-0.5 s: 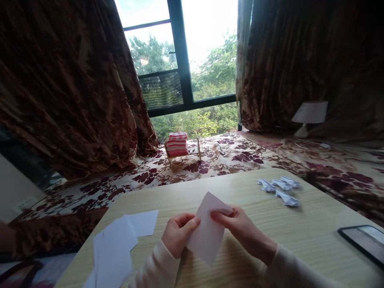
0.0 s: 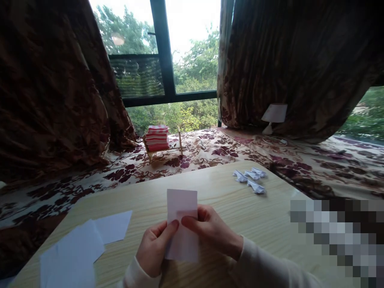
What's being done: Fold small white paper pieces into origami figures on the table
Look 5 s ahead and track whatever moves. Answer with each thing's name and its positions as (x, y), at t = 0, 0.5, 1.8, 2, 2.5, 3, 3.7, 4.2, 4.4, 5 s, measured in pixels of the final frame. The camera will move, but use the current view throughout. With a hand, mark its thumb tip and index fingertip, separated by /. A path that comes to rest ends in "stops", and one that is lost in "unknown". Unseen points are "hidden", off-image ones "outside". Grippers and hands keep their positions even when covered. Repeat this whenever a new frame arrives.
small white paper sheet: (182, 224) (175, 239) (176, 235) (179, 233) (176, 236) (171, 220) (177, 231) (184, 229) (183, 227) (176, 229)
left hand: (181, 224)/(185, 223) (174, 223)/(181, 232) (174, 226)/(178, 226) (175, 228)/(181, 228) (174, 228)/(177, 222) (177, 229)/(180, 223) (175, 227)/(174, 239) (181, 231)/(178, 229) (180, 229)/(177, 228) (174, 228)/(172, 243)
right hand: (180, 220)/(177, 227) (182, 224)/(174, 228) (179, 223)/(183, 222) (182, 214)/(182, 220) (178, 223)/(179, 229) (179, 222)/(180, 223) (183, 216)/(186, 219) (183, 214)/(184, 224) (183, 215)/(187, 224) (180, 217)/(180, 231)

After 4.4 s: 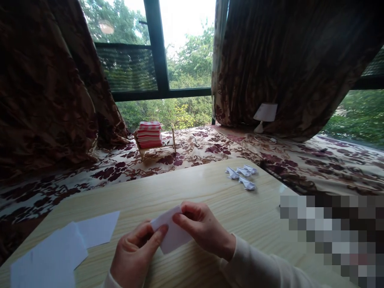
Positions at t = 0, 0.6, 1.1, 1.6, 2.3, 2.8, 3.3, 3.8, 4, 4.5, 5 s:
small white paper sheet: (172, 230) (168, 231) (167, 239) (175, 259) (181, 226) (178, 234) (168, 213) (168, 231) (168, 231) (168, 228) (163, 212)
left hand: (170, 230)/(167, 230) (163, 229)/(161, 245) (153, 222)/(155, 239) (167, 237)/(169, 259) (154, 216)/(160, 224) (168, 223)/(165, 236) (156, 212)/(158, 218) (159, 223)/(159, 221) (159, 223)/(160, 221) (160, 223)/(158, 217) (152, 213)/(145, 210)
right hand: (172, 216)/(178, 225) (170, 218)/(170, 232) (167, 222)/(171, 237) (164, 232)/(167, 243) (181, 200)/(182, 208) (190, 195)/(190, 204) (172, 215)/(179, 230) (182, 226)/(190, 236) (182, 226)/(191, 236) (180, 222)/(177, 224) (180, 209)/(181, 207)

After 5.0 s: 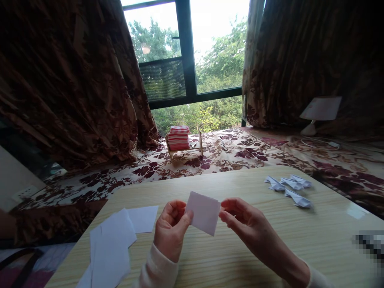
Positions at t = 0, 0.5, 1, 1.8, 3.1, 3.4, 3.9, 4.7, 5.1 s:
small white paper sheet: (203, 213) (210, 217) (211, 220) (213, 226) (216, 234) (217, 232) (220, 222) (219, 242) (213, 219)
left hand: (194, 211)/(186, 207) (200, 217)/(194, 212) (200, 220)/(200, 212) (202, 221)/(200, 225) (205, 222)/(209, 232) (219, 236)/(221, 240) (213, 228)/(212, 252) (212, 248)/(209, 261) (207, 231)/(210, 243)
right hand: (220, 212)/(220, 211) (221, 214)/(218, 213) (223, 217)/(219, 219) (222, 216)/(223, 219) (221, 217)/(218, 222) (221, 218)/(220, 225) (226, 208)/(224, 212) (219, 223)/(222, 234) (212, 233)/(216, 242)

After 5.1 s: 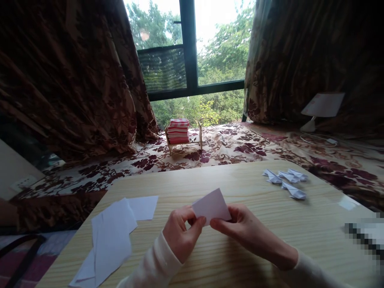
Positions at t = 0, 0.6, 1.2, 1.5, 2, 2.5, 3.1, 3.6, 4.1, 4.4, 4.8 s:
small white paper sheet: (212, 207) (204, 204) (213, 216) (215, 223) (216, 224) (212, 215) (215, 227) (219, 236) (219, 235) stops
left hand: (206, 218)/(208, 229) (198, 212)/(200, 221) (212, 216)/(212, 238) (209, 219)/(214, 231) (209, 224)/(218, 234) (209, 215)/(216, 223) (215, 219)/(217, 236) (218, 223)/(216, 243) (219, 223)/(217, 243) (218, 224)/(218, 243) (219, 221)/(225, 238)
right hand: (211, 220)/(214, 228) (226, 200)/(231, 210) (217, 213)/(215, 220) (222, 222)/(209, 219) (223, 224)/(210, 224) (217, 214)/(207, 208) (221, 212)/(212, 201) (217, 220)/(207, 214) (217, 221)/(206, 216) (217, 221)/(206, 216) (217, 218)/(215, 224)

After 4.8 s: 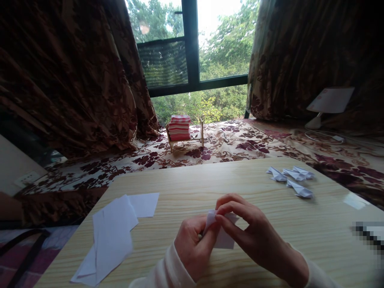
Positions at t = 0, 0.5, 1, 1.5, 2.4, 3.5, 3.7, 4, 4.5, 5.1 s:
small white paper sheet: (221, 231) (222, 238) (223, 239) (224, 237) (221, 228) (211, 216) (210, 216) (211, 214) (213, 211) (223, 220)
left hand: (222, 220)/(228, 237) (210, 222)/(207, 232) unknown
right hand: (220, 217)/(218, 223) (221, 215)/(221, 223) (222, 218)/(220, 226) (221, 218)/(220, 223) (220, 215)/(218, 217) (223, 218)/(209, 217) (224, 217)/(209, 218) (225, 215)/(209, 217) (224, 211)/(214, 198) (225, 202)/(222, 204)

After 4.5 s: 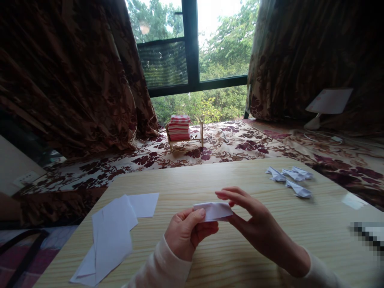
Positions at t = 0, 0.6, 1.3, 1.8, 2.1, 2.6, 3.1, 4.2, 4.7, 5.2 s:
small white paper sheet: (213, 211) (223, 220) (218, 218) (215, 222) (214, 222) (214, 224) (220, 223) (220, 245) (213, 211) (223, 204)
left hand: (209, 210)/(213, 210) (223, 228)/(225, 238) (218, 221)/(224, 232) (212, 214)/(227, 223) (212, 213)/(226, 222) (219, 217)/(226, 227) (222, 221)/(226, 238) (213, 234)/(205, 254) (208, 206)/(209, 224) (220, 197)/(217, 213)
right hand: (224, 211)/(214, 198) (225, 201)/(222, 204) (223, 203)/(222, 211) (220, 207)/(219, 216) (220, 208)/(220, 217) (220, 208)/(218, 211) (214, 216)/(220, 226) (219, 232)/(228, 247) (228, 186)/(223, 198) (221, 186)/(224, 196)

